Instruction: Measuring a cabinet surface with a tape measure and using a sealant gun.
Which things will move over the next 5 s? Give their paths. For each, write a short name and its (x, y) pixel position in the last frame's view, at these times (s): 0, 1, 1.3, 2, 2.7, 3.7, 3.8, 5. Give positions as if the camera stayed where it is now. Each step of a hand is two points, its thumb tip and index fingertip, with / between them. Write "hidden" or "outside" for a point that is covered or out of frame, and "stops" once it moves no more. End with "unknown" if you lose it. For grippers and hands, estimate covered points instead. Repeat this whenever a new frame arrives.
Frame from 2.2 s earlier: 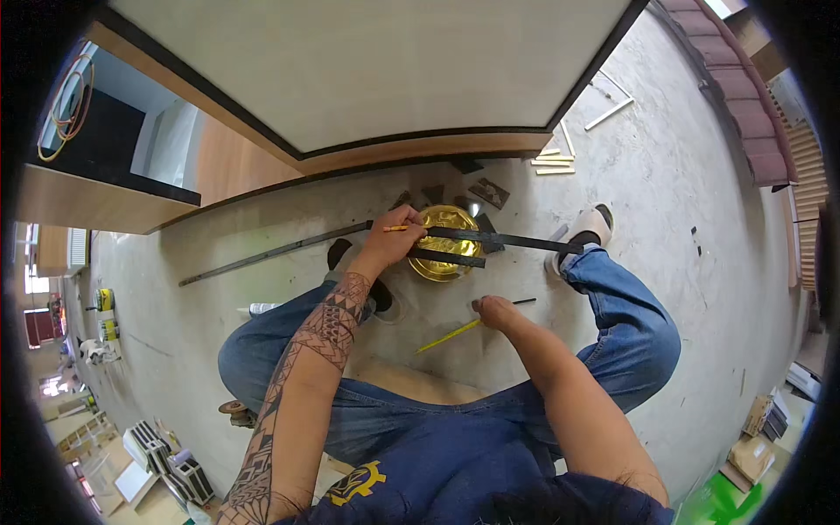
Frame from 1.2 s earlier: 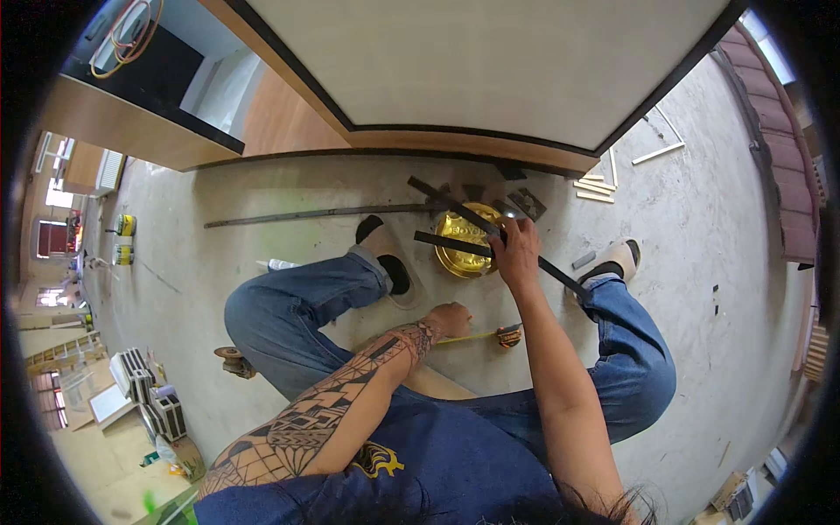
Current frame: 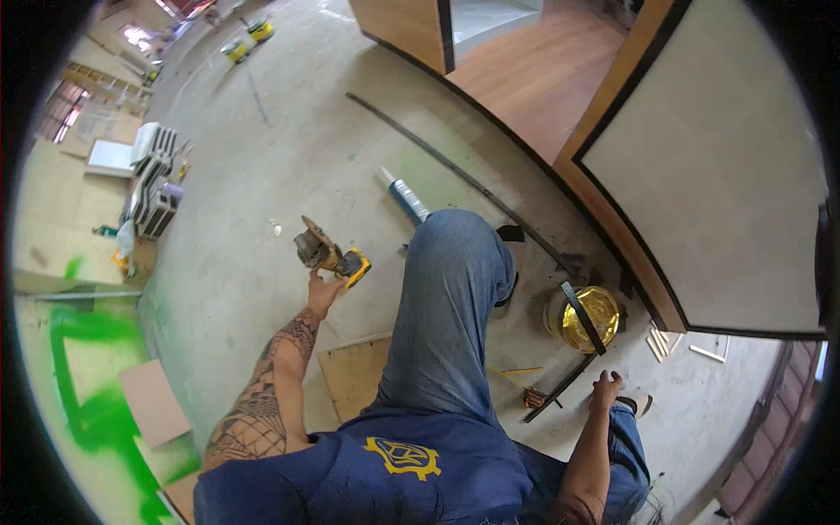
yellow cordless angle grinder: (331, 257) (210, 194) (469, 262) (524, 289) (516, 290) stops
short black trim strip: (583, 318) (581, 313) (583, 311) (594, 300) stops
left hand: (350, 282)/(334, 268) (191, 172)/(222, 173) (487, 257)/(481, 261) (539, 302)/(535, 274) (524, 304)/(523, 279) stops
right hand: (602, 371)/(609, 372) (576, 324)/(590, 312) (577, 318)/(584, 309) (579, 305)/(588, 295) stops

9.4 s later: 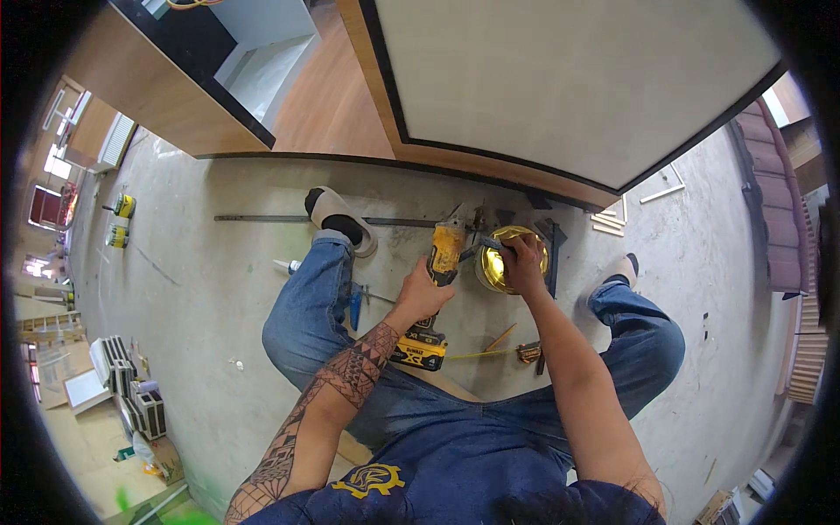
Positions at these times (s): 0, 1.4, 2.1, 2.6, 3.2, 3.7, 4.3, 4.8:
yellow cordless angle grinder: (436, 281) (428, 275) (435, 270) (424, 263) (433, 281) stops
long black trim strip: (553, 269) (549, 291) (573, 278) (530, 244) (514, 247) stops
short black trim strip: (501, 247) (475, 304) stops
left hand: (450, 288)/(432, 267) (438, 285)/(429, 268) (451, 274)/(440, 258) (438, 267)/(427, 251) (448, 285)/(434, 262) stops
right hand: (503, 252)/(505, 241) (547, 309)/(557, 308) (562, 294)/(572, 291) (519, 247)/(521, 235) (503, 249)/(506, 236) stops

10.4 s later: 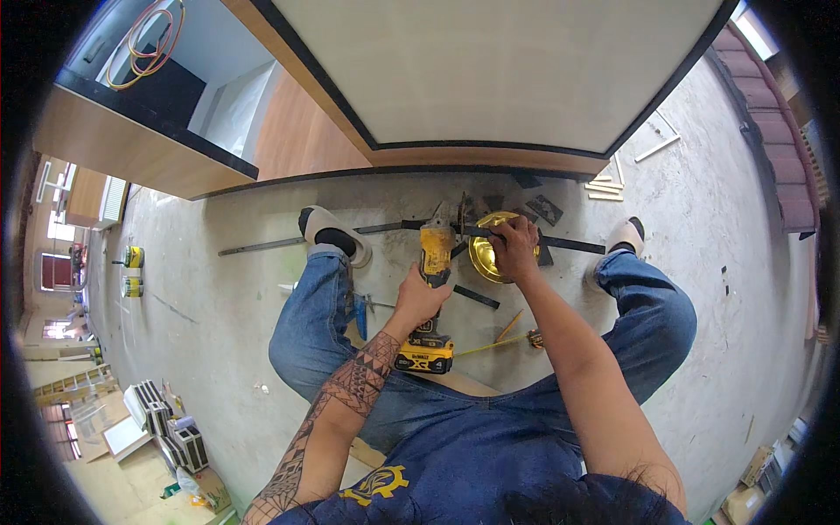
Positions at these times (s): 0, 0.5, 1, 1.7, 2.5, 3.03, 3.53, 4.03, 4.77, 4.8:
long black trim strip: (505, 235) (508, 236) (527, 207) (518, 223) (486, 233) (481, 235) stops
right hand: (494, 240)/(493, 229) (494, 239)/(495, 229) (519, 212)/(526, 196) (559, 217)/(557, 220) (503, 243)/(510, 224) (498, 244)/(497, 232) stops

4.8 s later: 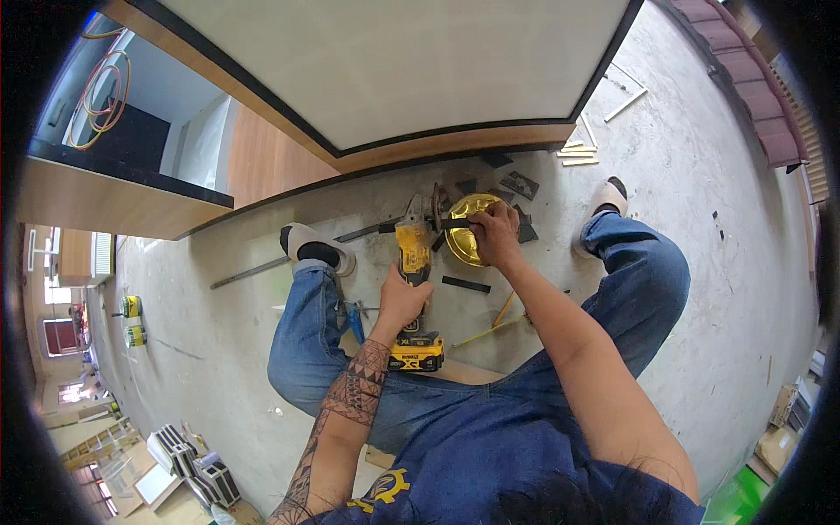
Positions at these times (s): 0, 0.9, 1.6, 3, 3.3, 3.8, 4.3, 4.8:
long black trim strip: (454, 223) (455, 223) (454, 223) (455, 224) (456, 224) (457, 224) (457, 224) (481, 222)

